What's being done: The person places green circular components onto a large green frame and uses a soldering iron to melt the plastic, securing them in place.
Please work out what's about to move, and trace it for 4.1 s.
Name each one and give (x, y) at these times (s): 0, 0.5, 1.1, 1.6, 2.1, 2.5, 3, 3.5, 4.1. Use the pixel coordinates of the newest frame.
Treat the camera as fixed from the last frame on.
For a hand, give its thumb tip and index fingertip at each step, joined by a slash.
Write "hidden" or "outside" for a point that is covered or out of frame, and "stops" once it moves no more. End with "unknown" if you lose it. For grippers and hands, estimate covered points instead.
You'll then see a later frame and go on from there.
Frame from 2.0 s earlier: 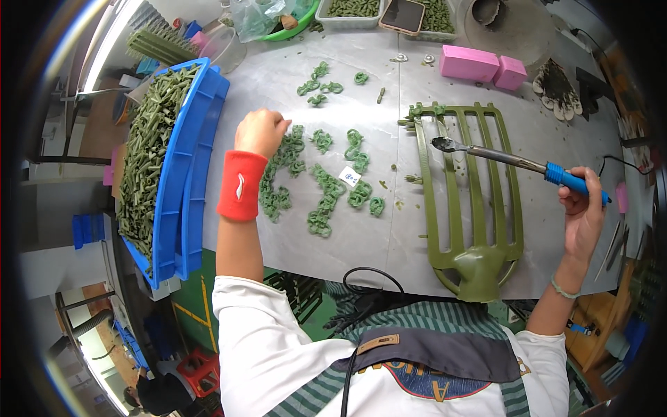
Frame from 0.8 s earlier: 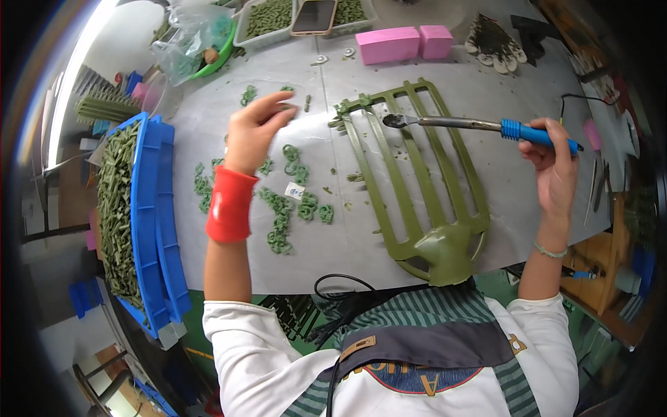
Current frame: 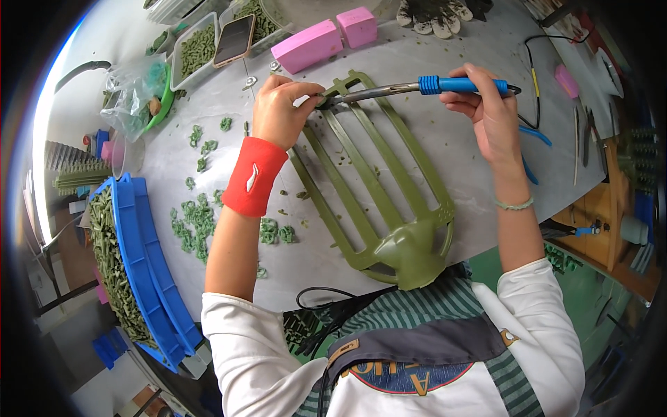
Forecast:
blue-handled soldering iron: (415, 88) (421, 106) (419, 107) (421, 107) (419, 111) (421, 109) (417, 110) stops
small green ring component: hidden hidden hidden (185, 153) (252, 142) stops
left hand: (317, 100)/(319, 89) (188, 147)/(182, 141) (190, 167)/(187, 152) (191, 155)/(189, 145) (198, 160)/(191, 151) (174, 154)/(167, 145) (171, 168)/(166, 162) (180, 164)/(181, 163) (191, 171)/(179, 160)
right hand: (474, 69)/(456, 74) (500, 80)/(482, 84) (502, 78)/(485, 84) (506, 81)/(488, 85) (504, 81)/(485, 86) (509, 83)/(491, 89) (504, 78)/(485, 87) (508, 82)/(489, 90) (508, 83)/(488, 90)

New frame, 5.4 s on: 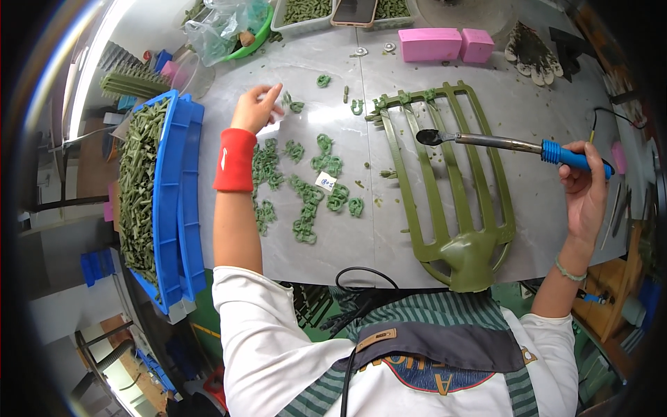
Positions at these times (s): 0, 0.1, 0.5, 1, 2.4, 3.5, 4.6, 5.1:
blue-handled soldering iron: (517, 145) (516, 145) (518, 147) (531, 140) (533, 143) (549, 125) (556, 143) (552, 134)
small green ring component: (356, 106) (356, 106) (356, 106) (356, 106) (356, 106) (476, 94) stops
small green ring component: hidden hidden (280, 109) (335, 95) (451, 92) stops
small green ring component: hidden hidden hidden hidden hidden hidden (390, 82) (481, 102)
left hand: (282, 92)/(279, 95) (268, 98)/(266, 99) (285, 110)/(288, 95) (332, 95)/(336, 90) (348, 108)/(350, 96) (471, 90)/(475, 81) (381, 88)/(384, 74) (471, 98)/(479, 94)
right hand: (591, 147)/(573, 147) (591, 146)/(573, 147) (593, 149)/(576, 150) (597, 154)/(581, 149) (595, 148)/(580, 147) (593, 136)/(580, 134) (609, 158)/(595, 154) (597, 144)/(584, 143)

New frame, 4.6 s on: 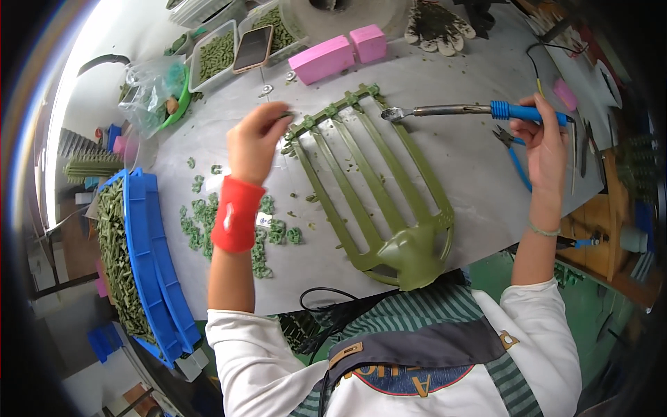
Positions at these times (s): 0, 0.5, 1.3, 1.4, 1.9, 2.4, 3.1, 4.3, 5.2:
blue-handled soldering iron: (475, 108) (469, 101) (464, 121) (468, 120) (470, 120) (460, 114) (458, 114) (430, 116) (428, 138)
small green ring component: (289, 114) (382, 99) stops
small green ring component: hidden hidden (217, 170) (217, 167) (258, 143) (345, 106) (359, 107) stops
left hand: (285, 121)/(285, 106) (376, 98)/(382, 90) (213, 170)/(220, 159) (217, 174)/(218, 164) (250, 140)/(257, 132) (338, 116)/(340, 105) (353, 111)/(358, 98) (330, 120)/(332, 109) (204, 169)/(204, 158)
right hand: (541, 101)/(525, 103) (524, 92)/(509, 96) (534, 101)/(519, 106) (538, 102)/(523, 107) (540, 107)/(524, 109) (524, 102)/(507, 105) (527, 100)/(511, 103) (495, 100)/(479, 105) (506, 106)/(488, 115)

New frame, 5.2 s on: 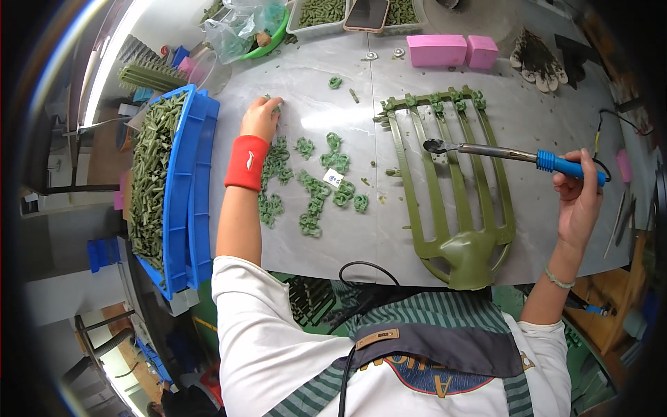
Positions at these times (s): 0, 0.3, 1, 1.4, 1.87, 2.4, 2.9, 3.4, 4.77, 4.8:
blue-handled soldering iron: (517, 155) (510, 152) (501, 136) (506, 144) (496, 154) (481, 137) (484, 144) (477, 158) (499, 155) (497, 156)
small green ring component: (275, 108) (262, 116) (420, 109) (415, 106) (412, 111) stops
small green ring component: (265, 100) (265, 100) (265, 100) (265, 100) (265, 102) (389, 113) stops
small green ring component: hidden hidden hidden hidden hidden hidden hidden (281, 133) (395, 126) (395, 126)
left hand: (277, 111)/(281, 100) (269, 116)/(269, 108) (413, 108)/(418, 100) (407, 110)/(414, 100) (270, 97)/(265, 96) (385, 114)/(389, 104) (388, 116)/(390, 105) (288, 137)/(282, 130) (372, 110)/(374, 100) (362, 103)/(363, 94)
right hand: (587, 154)/(570, 156) (582, 152)/(565, 154) (556, 141)/(541, 141) (570, 144)/(552, 146) (573, 149)/(555, 153) (546, 137)/(529, 139) (552, 142)/(535, 143) (555, 149)/(536, 153) (569, 150)/(551, 152) (572, 153)/(553, 155)

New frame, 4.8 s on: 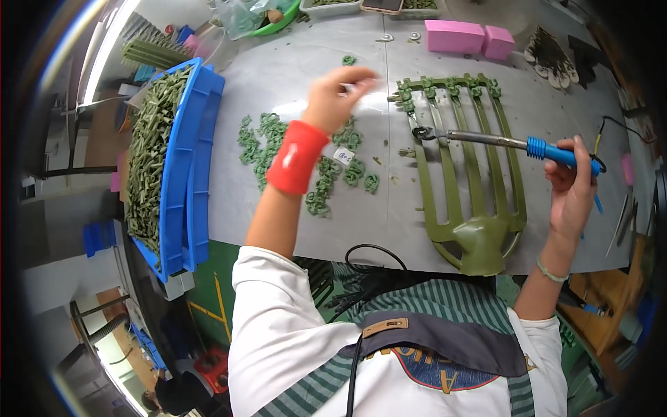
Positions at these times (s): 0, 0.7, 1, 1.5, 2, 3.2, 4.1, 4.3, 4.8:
blue-handled soldering iron: (507, 142) (506, 146) (518, 146) (522, 136) (517, 131) (537, 137) (534, 151) (531, 149) (530, 155)
small green ring component: hidden (257, 114) (315, 98) (424, 100) (423, 105) hidden (428, 104) stops
small clump of green rings: (349, 60) (349, 60) (349, 60) (349, 60) (349, 60) (349, 60) (349, 60) (342, 65) (317, 78)
bunch of green ring components: (322, 188) (322, 188) (322, 188) (322, 188) (322, 188) (322, 188) (322, 188) (322, 188) (324, 171)
left hand: (371, 84)/(372, 75) (261, 121)/(260, 105) (318, 106)/(318, 88) (418, 103)/(424, 93) (416, 104)/(425, 94) (444, 98)/(449, 87) (327, 73)/(328, 64) (343, 70)/(345, 57) (343, 205)/(358, 195)
right hand: (580, 143)/(562, 144) (580, 143)/(561, 145) (587, 150)/(570, 149) (581, 142)/(564, 140) (577, 135)/(561, 134) (595, 146)/(580, 145) (599, 155)/(584, 155) (598, 152)/(583, 154) (601, 157)/(583, 158)

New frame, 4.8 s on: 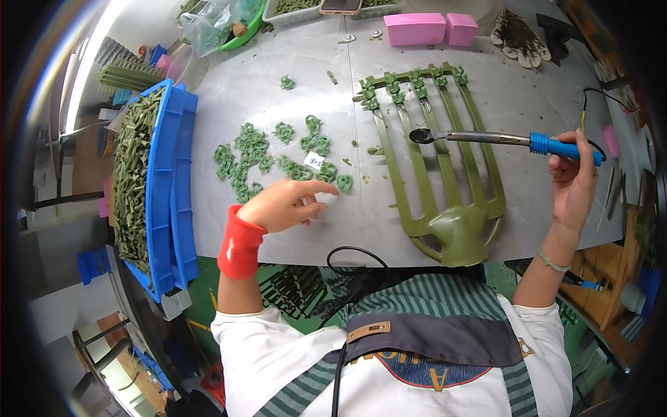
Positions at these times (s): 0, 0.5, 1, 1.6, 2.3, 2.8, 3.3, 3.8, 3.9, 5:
blue-handled soldering iron: (508, 140) (511, 142) (508, 141) (522, 136) (528, 118) (529, 137) (532, 138) (548, 128) (544, 125) (547, 141)
bunch of green ring components: (299, 175) (284, 108) (284, 108) (284, 108) (284, 108) (284, 108) (284, 108) (284, 108) (284, 108) hidden
small green ring component: hidden hidden hidden (321, 95) (451, 93) stops
small green ring component: hidden hidden hidden hidden hidden hidden (272, 100) (468, 85) (470, 87) (470, 90)
left hand: (320, 208)/(334, 196) (298, 220)/(299, 217) (272, 102)/(264, 97) (315, 94)/(318, 85) (444, 91)/(451, 82) (298, 81)/(303, 75) (268, 105)/(271, 95) (460, 85)/(464, 75) (462, 87)/(468, 78) (297, 92)/(293, 88)
right hand: (582, 135)/(564, 138) (587, 139)/(568, 141) (587, 138)/(569, 140) (593, 139)/(574, 139) (582, 127)/(566, 126) (596, 140)/(579, 141) (598, 143)/(583, 142) (601, 142)/(587, 139) (596, 138)/(582, 136) (607, 154)/(593, 152)

